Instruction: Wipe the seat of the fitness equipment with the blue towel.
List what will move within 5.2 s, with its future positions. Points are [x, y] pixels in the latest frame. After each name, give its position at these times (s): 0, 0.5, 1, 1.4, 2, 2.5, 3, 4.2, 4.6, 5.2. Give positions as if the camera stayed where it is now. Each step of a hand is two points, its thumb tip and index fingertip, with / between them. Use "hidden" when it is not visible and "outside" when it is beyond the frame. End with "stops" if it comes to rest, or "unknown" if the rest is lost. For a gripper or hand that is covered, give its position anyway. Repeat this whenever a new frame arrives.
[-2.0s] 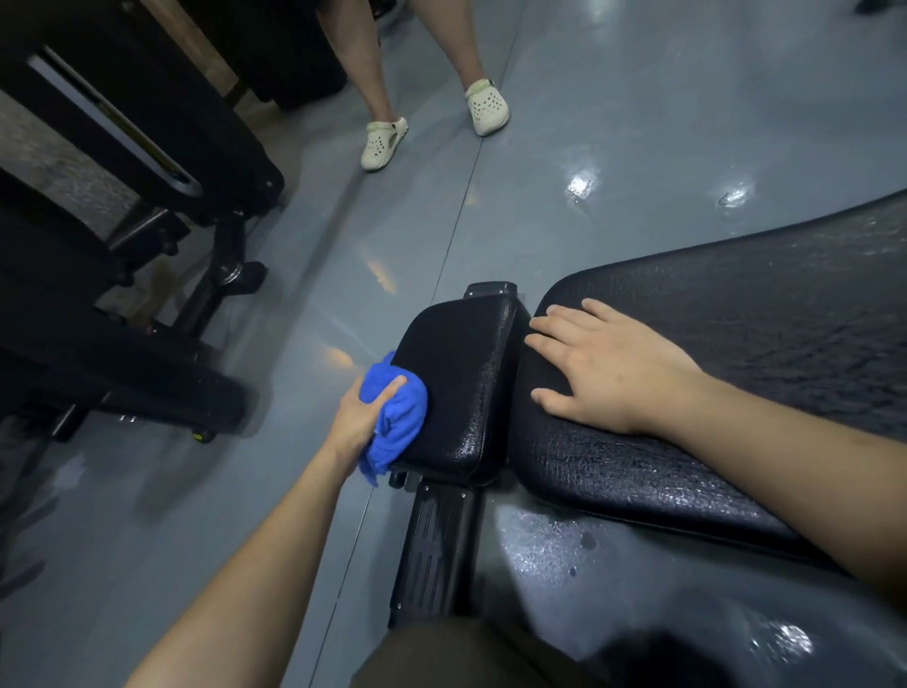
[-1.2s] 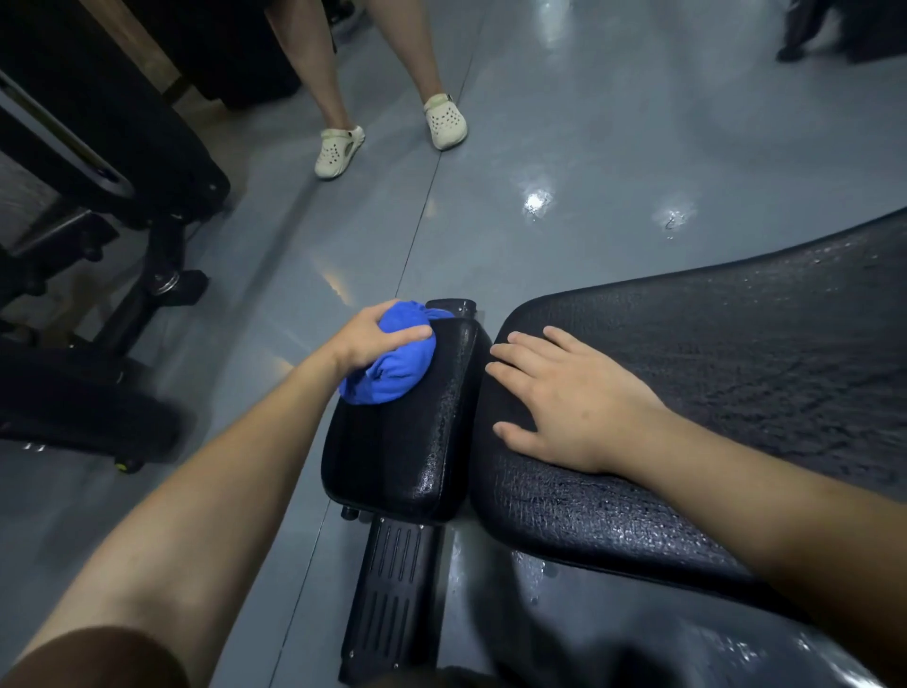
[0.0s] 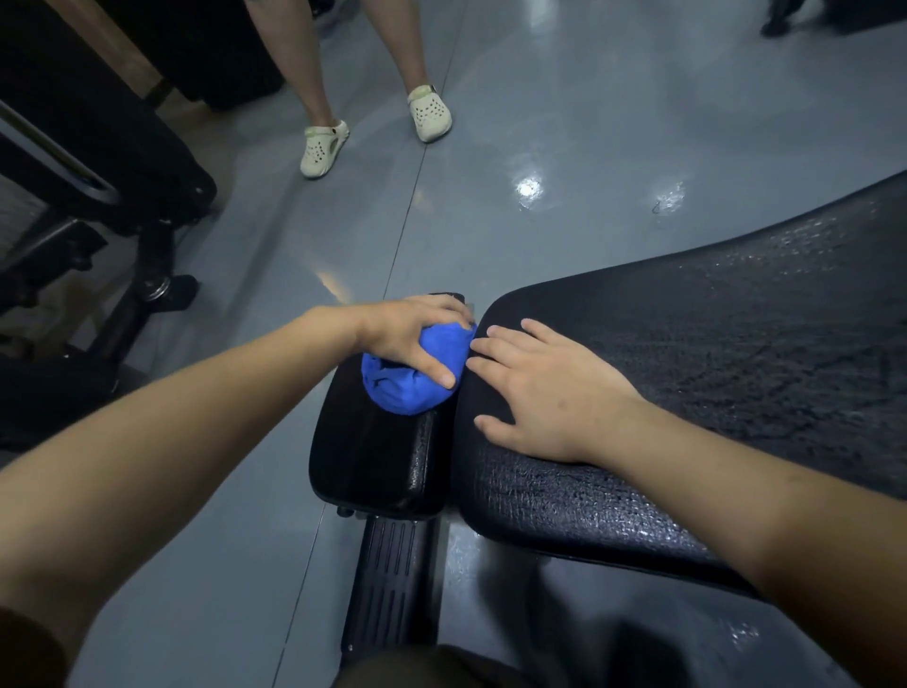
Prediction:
blue towel: [415, 370] [401, 425] [405, 404] [398, 437] [400, 415] [394, 420] [398, 434] hidden hidden hidden
left hand: [453, 383]/[473, 341] [421, 502]/[445, 436] [438, 442]/[460, 384] [431, 508]/[448, 442] [432, 453]/[451, 373] [359, 518]/[364, 371] [361, 467]/[369, 426] unknown
right hand: [477, 417]/[470, 354] [476, 417]/[472, 356] [476, 417]/[470, 355] [476, 417]/[471, 356] [468, 417]/[466, 352] [408, 466]/[411, 352] [414, 473]/[418, 422] unknown

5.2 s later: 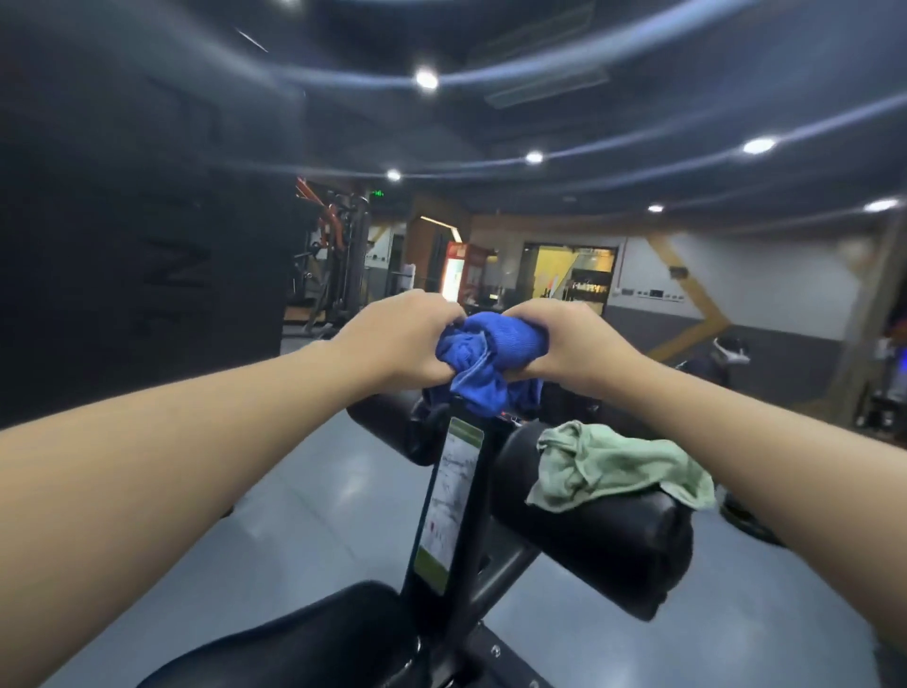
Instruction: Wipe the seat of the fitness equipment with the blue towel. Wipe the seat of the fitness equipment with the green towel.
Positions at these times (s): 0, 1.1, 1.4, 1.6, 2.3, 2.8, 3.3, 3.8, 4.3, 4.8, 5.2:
blue towel: [489, 359] [494, 409] [496, 410] [506, 409] [476, 405] stops
light green towel: [612, 465] [612, 465] [612, 465] [612, 465] [617, 479] [475, 550] outside outside outside outside outside
left hand: [454, 363]/[457, 335] [473, 429]/[480, 386] [475, 430]/[483, 390] [502, 426]/[513, 391] [583, 467]/[585, 463] [444, 508]/[436, 499] [119, 635]/[114, 628] outside outside outside outside
right hand: [504, 379]/[497, 333] [512, 417]/[502, 394] [517, 414]/[509, 399] [540, 412]/[530, 400] [643, 488]/[637, 463] [503, 524]/[509, 502] [216, 663]/[237, 650] outside outside outside outside

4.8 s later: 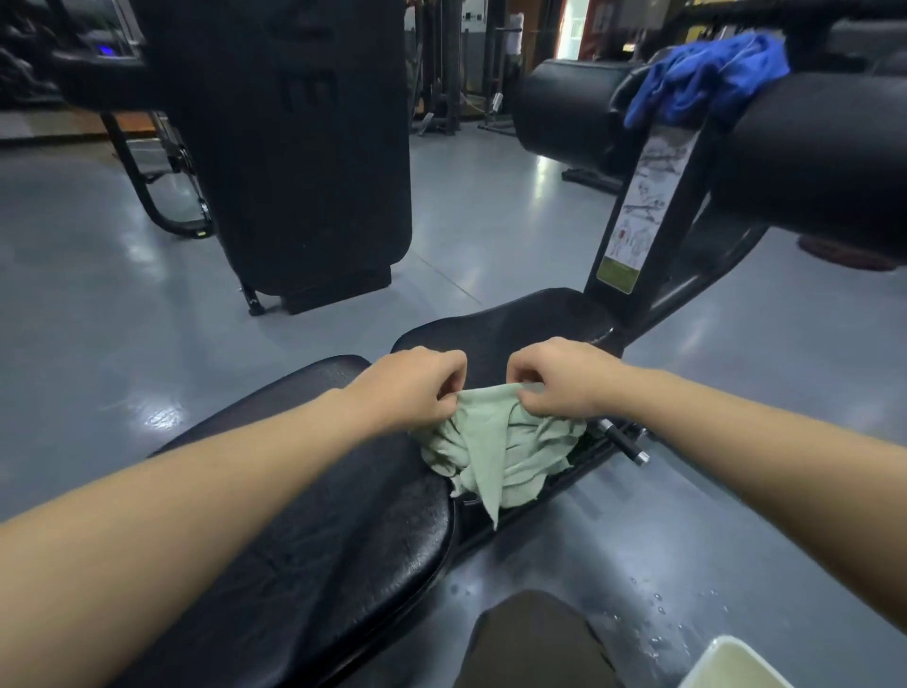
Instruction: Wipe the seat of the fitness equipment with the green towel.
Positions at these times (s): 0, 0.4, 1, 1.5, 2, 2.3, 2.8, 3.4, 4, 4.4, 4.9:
light green towel: [496, 443] [489, 440] [479, 441] [462, 424] [434, 387] [459, 417] [425, 367] [455, 411] [507, 359] [492, 408] [519, 367]
left hand: [450, 394]/[452, 391] [447, 383]/[446, 379] [376, 436]/[374, 411] [375, 439]/[372, 416] [376, 441]/[375, 415] [384, 450]/[385, 419] [388, 444]/[385, 419] [392, 446]/[389, 415] [416, 443]/[417, 417] stops
right hand: [524, 393]/[518, 394] [497, 377]/[498, 372] [463, 455]/[432, 412] [427, 422]/[408, 384] [405, 387]/[388, 354] [435, 439]/[417, 398] [395, 375]/[386, 350] [436, 434]/[426, 390] [499, 370]/[493, 336] [481, 431]/[470, 387] [520, 378]/[508, 345]

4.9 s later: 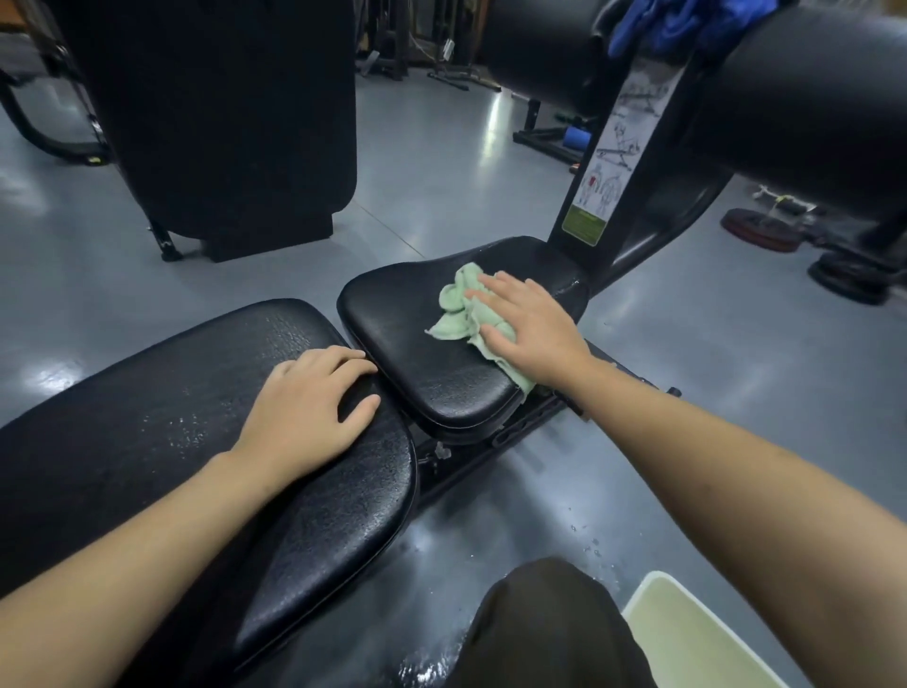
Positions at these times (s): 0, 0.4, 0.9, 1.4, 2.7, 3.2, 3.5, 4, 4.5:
light green towel: [479, 319] [476, 317] [505, 283] [489, 317] [479, 267] [415, 320] [422, 283] [384, 325] [360, 306]
left hand: [372, 396]/[370, 371] [372, 398]/[371, 374] [372, 396]/[372, 372] [374, 396]/[372, 373] [369, 395]/[373, 367] [370, 395]/[372, 366] [367, 396]/[370, 364] [366, 398]/[368, 366] [352, 398]/[356, 363]
right hand: [486, 326]/[473, 292] [474, 328]/[466, 289] [500, 287]/[500, 252] [485, 331]/[479, 290] [465, 263]/[473, 236] [414, 334]/[403, 294] [412, 283]/[416, 253] [375, 340]/[367, 294] [333, 308]/[334, 278]

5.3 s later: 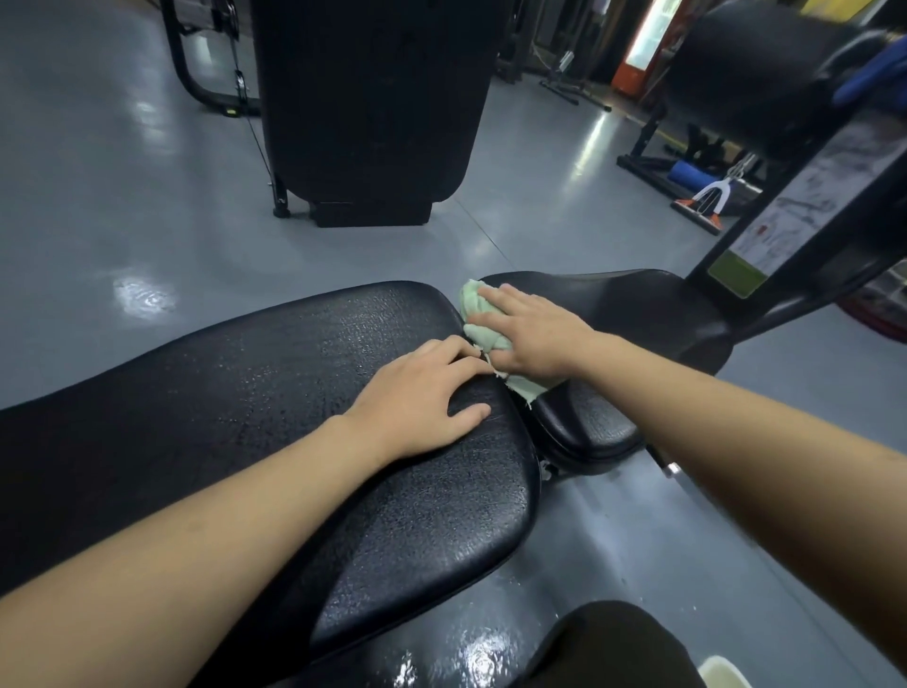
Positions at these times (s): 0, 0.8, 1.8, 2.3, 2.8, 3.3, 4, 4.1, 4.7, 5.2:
light green towel: [496, 335] [532, 393] [578, 417] [621, 394] [666, 349] [658, 368] [694, 317] [689, 322] [676, 292] [628, 269]
left hand: [489, 403]/[496, 363] [487, 411]/[464, 384] [485, 409]/[465, 385] [488, 408]/[467, 388] [486, 407]/[468, 385] [486, 407]/[469, 387] [491, 409]/[474, 386] [492, 408]/[479, 383] stops
right hand: [486, 353]/[470, 315] [544, 442]/[520, 396] [590, 487]/[570, 383] [628, 466]/[616, 361] [676, 420]/[670, 319] [645, 386]/[671, 328] [674, 315]/[714, 297] [660, 327]/[708, 308] [653, 287]/[680, 273] [613, 260]/[626, 265]

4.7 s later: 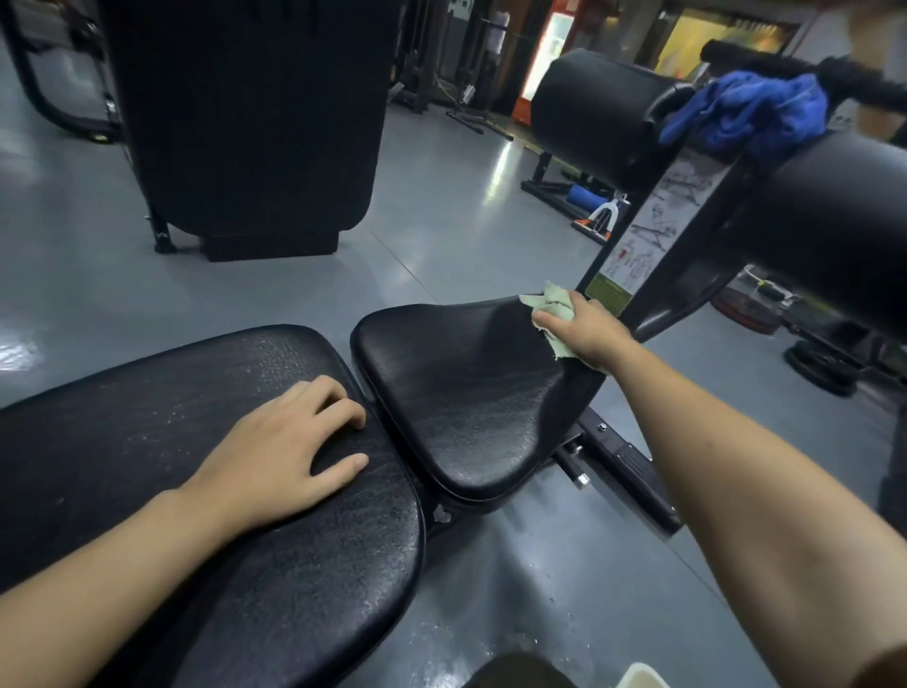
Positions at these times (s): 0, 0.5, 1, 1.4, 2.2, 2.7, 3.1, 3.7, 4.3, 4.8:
light green towel: [557, 315] [514, 295] [450, 303] [465, 300] [375, 327] [378, 357] [366, 393] [285, 582] [286, 444] [244, 578]
left hand: [366, 459]/[359, 430] [367, 460]/[362, 429] [367, 458]/[362, 428] [364, 460]/[362, 427] [354, 461]/[359, 421] [336, 473]/[351, 426] [290, 506]/[310, 452] [136, 568]/[178, 500] [137, 572]/[180, 501] [126, 581]/[165, 503]
right hand: [534, 312]/[561, 296] [498, 288]/[513, 291] [426, 306]/[441, 299] [442, 300]/[467, 309] [354, 332]/[363, 325] [364, 369]/[351, 336] [334, 398]/[333, 376] [286, 659]/[253, 578] [268, 488]/[265, 412] [235, 629]/[192, 543]

